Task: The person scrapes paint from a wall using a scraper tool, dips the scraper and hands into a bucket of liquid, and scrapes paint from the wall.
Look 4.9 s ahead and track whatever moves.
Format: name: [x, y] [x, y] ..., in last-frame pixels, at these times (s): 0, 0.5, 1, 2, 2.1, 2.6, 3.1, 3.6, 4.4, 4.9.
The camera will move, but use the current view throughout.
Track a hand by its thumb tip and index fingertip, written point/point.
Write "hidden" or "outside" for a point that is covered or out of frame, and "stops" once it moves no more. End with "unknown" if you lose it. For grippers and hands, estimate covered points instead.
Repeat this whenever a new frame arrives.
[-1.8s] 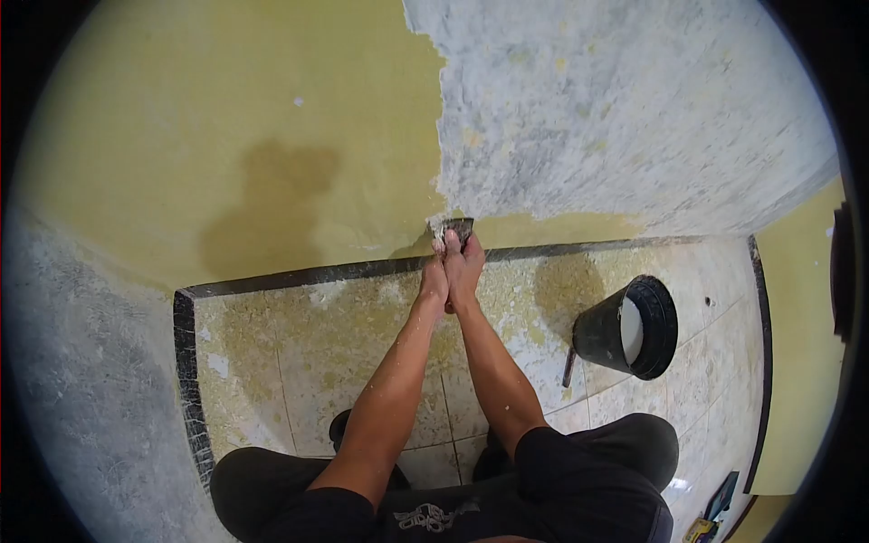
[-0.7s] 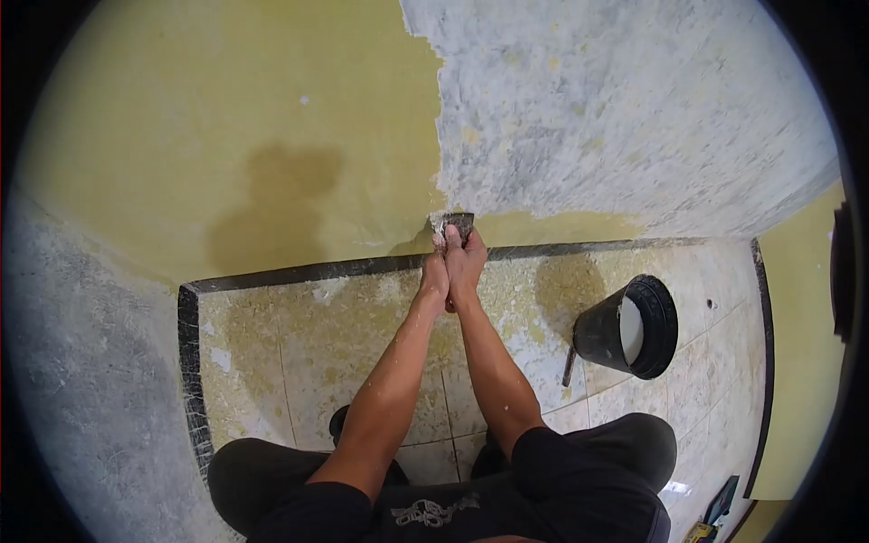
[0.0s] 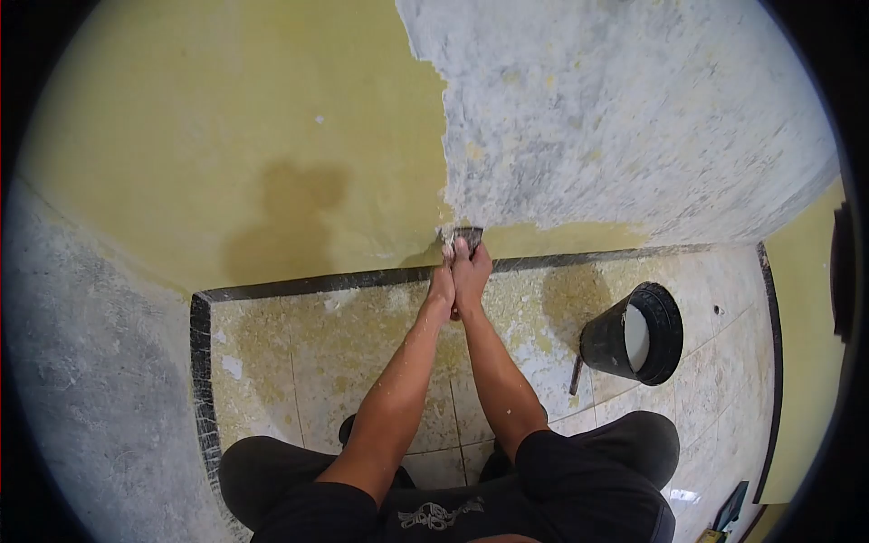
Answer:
left hand: [447, 247]/[468, 252] [450, 241]/[469, 246] [449, 237]/[470, 242] [454, 239]/[475, 246] [453, 237]/[475, 242] [455, 241]/[472, 245] [450, 231]/[473, 239] [451, 241]/[473, 245] [444, 264]/[464, 269] [445, 251]/[462, 258]

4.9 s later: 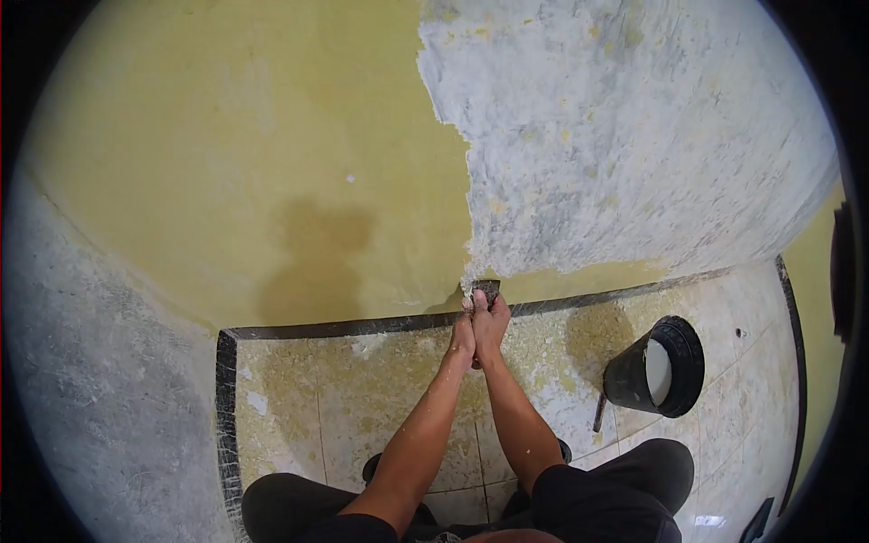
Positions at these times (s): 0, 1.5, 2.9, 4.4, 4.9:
metal paint scraper: [481, 296] [481, 288] [473, 296] [472, 293] [471, 277]
left hand: [470, 298]/[486, 304] [470, 292]/[490, 293] [461, 302]/[475, 303] [457, 294]/[476, 293] [455, 282]/[473, 283]
right hand: [478, 289]/[477, 291] [477, 284]/[478, 287] [469, 293]/[470, 297] [468, 285]/[466, 291] [466, 273]/[463, 276]

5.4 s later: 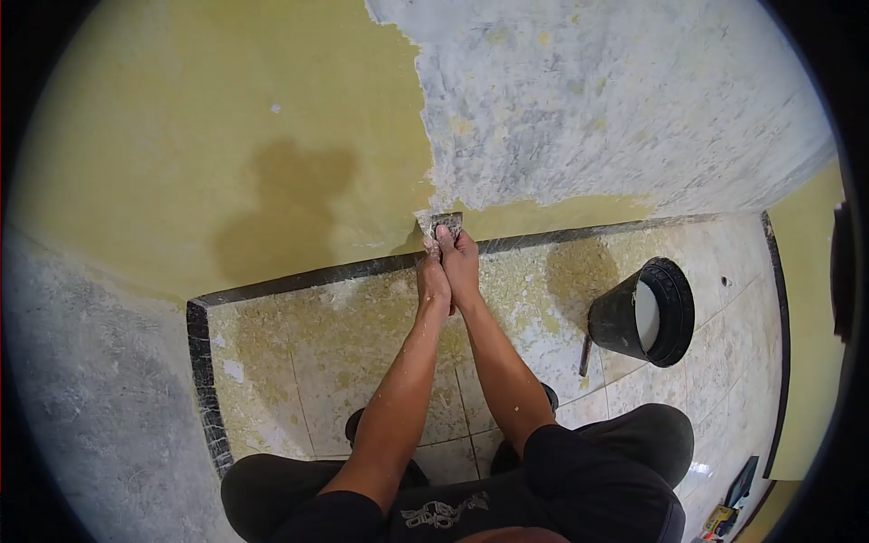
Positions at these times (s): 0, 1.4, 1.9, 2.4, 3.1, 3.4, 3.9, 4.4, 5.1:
metal paint scraper: [441, 232] [438, 228] [441, 228] [441, 228] [443, 227] [444, 228] [444, 220] [443, 211] [441, 227]
left hand: [429, 245]/[450, 252] [424, 245]/[443, 244] [424, 236]/[449, 237] [424, 237]/[445, 236] [433, 238]/[453, 243] [433, 235]/[452, 240] [432, 226]/[457, 228] [431, 226]/[452, 222] [435, 233]/[455, 238]
right hand: [437, 230]/[433, 240] [434, 222]/[430, 231] [441, 223]/[437, 234] [441, 217]/[439, 229] [442, 222]/[438, 232] [443, 222]/[439, 234] [443, 212]/[442, 222] [439, 204]/[436, 213] [440, 221]/[438, 231]

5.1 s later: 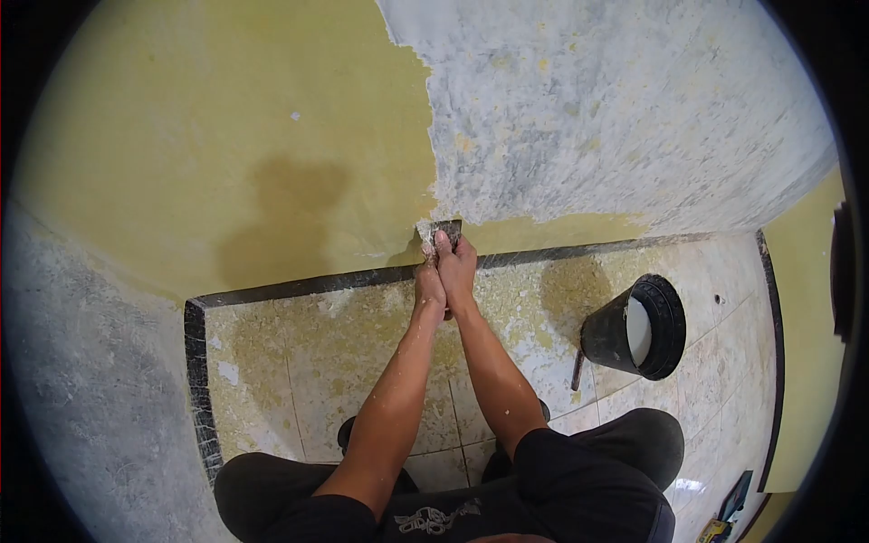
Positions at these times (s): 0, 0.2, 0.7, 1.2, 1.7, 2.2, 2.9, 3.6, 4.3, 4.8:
metal paint scraper: [440, 240] [440, 240] [438, 243] [424, 245] [415, 240] [423, 251] [413, 243] [419, 249] [415, 242] [417, 234]
left hand: [434, 246]/[454, 252] [429, 248]/[445, 252] [422, 245]/[445, 245] [410, 254]/[428, 259] [400, 244]/[420, 248] [413, 258]/[427, 261] [402, 242]/[409, 250] [414, 250]/[421, 253] [412, 241]/[413, 253] [412, 233]/[413, 245]
right hand: [440, 234]/[437, 244] [437, 234]/[433, 243] [438, 237]/[435, 249] [428, 242]/[418, 247] [418, 234]/[408, 243] [432, 243]/[417, 256] [423, 233]/[412, 252] [428, 239]/[429, 251] [428, 233]/[424, 252] [429, 225]/[421, 241]

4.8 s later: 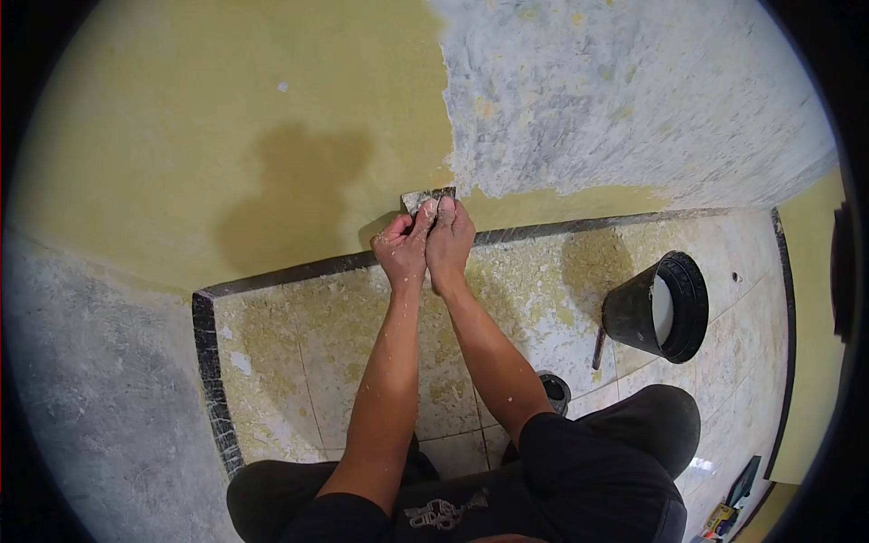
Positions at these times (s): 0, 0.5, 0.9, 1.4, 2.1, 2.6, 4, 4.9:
metal paint scraper: [432, 210] [430, 219] [426, 212] [426, 224] [428, 213] [425, 203] [425, 205] [460, 211]
left hand: [426, 209]/[429, 222] [425, 217]/[428, 238] [422, 213]/[425, 225] [421, 219]/[426, 240] [424, 209]/[428, 229] [421, 205]/[425, 219] [418, 206]/[420, 222] [450, 202]/[458, 211]
right hand: [446, 200]/[437, 217] [445, 209]/[440, 224] [442, 201]/[436, 213] [441, 210]/[436, 224] [447, 197]/[441, 213] [441, 193]/[438, 208] [441, 199]/[438, 210] [469, 212]/[471, 219]

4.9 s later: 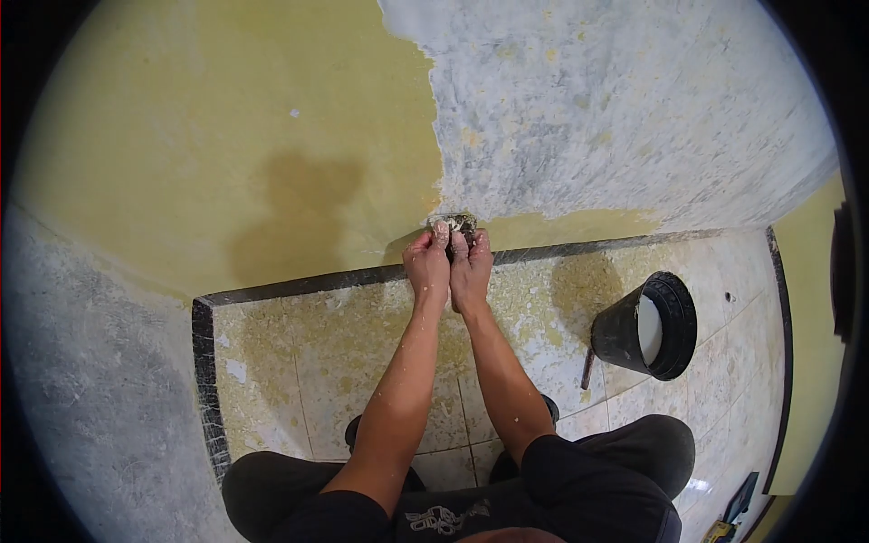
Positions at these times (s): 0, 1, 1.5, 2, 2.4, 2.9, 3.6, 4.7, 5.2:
metal paint scraper: [451, 232] [453, 222] [460, 233] [465, 218] [461, 228] [458, 227] [454, 215] [459, 225] [459, 215]
left hand: [441, 223]/[449, 233] [446, 216]/[446, 226] [450, 222]/[448, 234] [451, 206]/[458, 228] [446, 217]/[448, 233] [449, 217]/[448, 232] [442, 203]/[448, 225] [445, 213]/[446, 229] [446, 210]/[450, 230]
right hand: [458, 234]/[461, 241] [460, 222]/[462, 231] [469, 230]/[468, 237] [470, 219]/[471, 220] [467, 229]/[467, 232] [465, 225]/[467, 231] [465, 218]/[467, 224] [465, 223]/[465, 229] [467, 224]/[467, 232]

